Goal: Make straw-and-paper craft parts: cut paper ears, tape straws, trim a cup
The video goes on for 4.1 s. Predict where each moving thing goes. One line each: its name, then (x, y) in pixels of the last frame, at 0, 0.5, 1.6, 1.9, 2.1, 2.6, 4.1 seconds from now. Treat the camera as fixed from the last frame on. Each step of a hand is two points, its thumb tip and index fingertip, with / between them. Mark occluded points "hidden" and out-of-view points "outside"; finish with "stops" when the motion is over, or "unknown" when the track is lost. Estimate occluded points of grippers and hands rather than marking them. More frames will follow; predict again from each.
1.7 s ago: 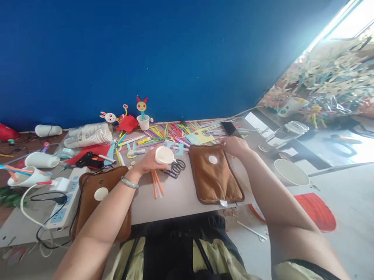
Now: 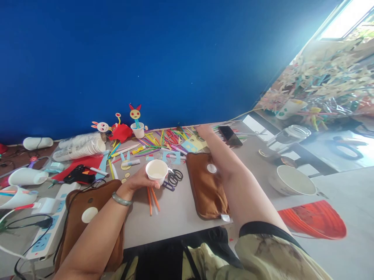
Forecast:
white paper cup: (157, 171) (157, 170) (142, 163) (140, 165) (138, 168) (138, 169) (148, 168)
long white straw: hidden hidden (196, 136) (206, 155) (210, 177) (208, 189) (198, 165)
left hand: (161, 187)/(166, 172) (160, 186)/(166, 171) (135, 160)/(147, 152) (126, 166)/(147, 157) (122, 169)/(148, 157) (122, 166)/(146, 155) (139, 166)/(152, 158)
right hand: (198, 132)/(197, 130) (197, 130)/(195, 128) (174, 140)/(179, 143) (170, 155)/(170, 155) (172, 168)/(170, 166) (169, 176)/(162, 176) (159, 165)/(163, 169)

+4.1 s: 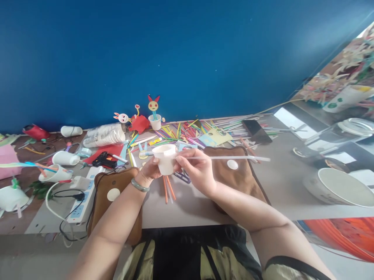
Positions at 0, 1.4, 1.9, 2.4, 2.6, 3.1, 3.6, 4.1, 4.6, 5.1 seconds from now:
white paper cup: (165, 159) (161, 158) (162, 158) (163, 158) (164, 159) (162, 157) (162, 156) (164, 152) (167, 151) (168, 150)
long white straw: (222, 158) (225, 167) (216, 156) (217, 155) (215, 154) (197, 150) (214, 177) (186, 147) (184, 142) (183, 144)
left hand: (158, 156)/(169, 150) (154, 164)/(167, 149) unknown
right hand: (179, 155)/(183, 159) (178, 158)/(184, 160) (179, 151)/(186, 157) (177, 153)/(183, 158) (176, 154)/(181, 159) (178, 151)/(184, 156) (173, 160)/(178, 156) (179, 144)/(182, 147) (187, 135)/(187, 143) (190, 132)/(190, 142)

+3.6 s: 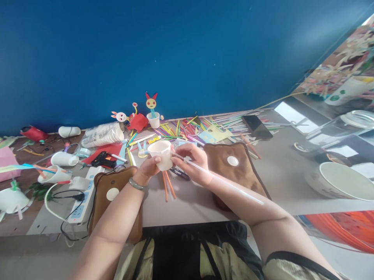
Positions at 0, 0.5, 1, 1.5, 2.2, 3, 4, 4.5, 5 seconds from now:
white paper cup: (161, 155) (163, 150) (165, 150) (167, 149) (170, 152) (164, 144) (163, 143) (157, 136) (160, 141)
long white straw: (213, 175) (185, 144) (183, 140) (182, 141) (185, 141) (183, 138) (182, 138) (186, 143) (187, 166)
left hand: (162, 156)/(168, 148) (173, 161)/(168, 146) (174, 159)/(165, 140) (176, 161)/(167, 140) (179, 163)/(171, 142) (173, 152)/(162, 137) (170, 151)/(159, 136) (165, 145)/(151, 136) (168, 147)/(156, 135)
right hand: (172, 158)/(177, 154) (178, 142)/(181, 145) (186, 132)/(186, 141) (189, 130)/(189, 139) (186, 131)/(186, 140) (188, 131)/(189, 137) (188, 132)/(189, 139) (182, 140)/(184, 142) (173, 159)/(169, 156)

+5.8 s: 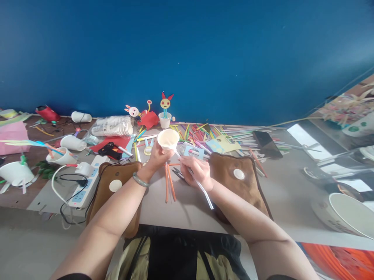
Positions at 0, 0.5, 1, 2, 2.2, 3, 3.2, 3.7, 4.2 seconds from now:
long white straw: (193, 175) (194, 175) (195, 174) (184, 170) (186, 175) (191, 174) stops
right hand: (182, 164)/(179, 163) (184, 162)/(180, 160) (184, 161)/(180, 160) (181, 159)/(182, 151) (180, 163)/(177, 156) stops

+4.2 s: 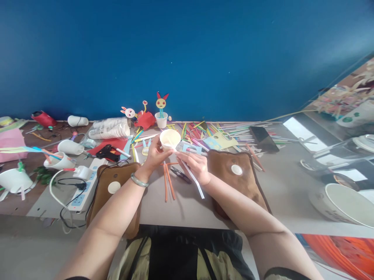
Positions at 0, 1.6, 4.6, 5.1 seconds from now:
white paper cup: (170, 141) hidden (162, 177) (182, 174)
long white straw: (190, 171) hidden (130, 177) (149, 184)
purple craft knife: (181, 174) (181, 174) (192, 176) (204, 177)
right hand: (178, 159)/(175, 156) (187, 148)/(183, 145) (192, 182)/(192, 173) (190, 189)/(194, 166)

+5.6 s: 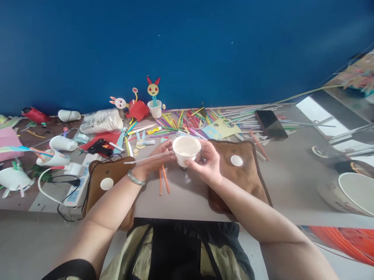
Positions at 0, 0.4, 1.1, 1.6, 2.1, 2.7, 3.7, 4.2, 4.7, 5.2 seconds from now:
white paper cup: (186, 150) (188, 147) (186, 153) (186, 152) (185, 151) (184, 152) (175, 145) (178, 147) stops
long white straw: (157, 156) (168, 140) (163, 145) (163, 144) (162, 143) (162, 144) (162, 141) (167, 142) stops
purple craft knife: (202, 160) (200, 158) (198, 166) (198, 165) (196, 162) (195, 163) (192, 162) (196, 160) (198, 155) (196, 156)
right hand: (184, 161)/(192, 142) (183, 155)/(195, 138) (180, 162)/(189, 144) (179, 161)/(188, 143) (180, 159)/(192, 143) (179, 161)/(190, 144) (184, 158)/(188, 144) (185, 156)/(187, 143) stops

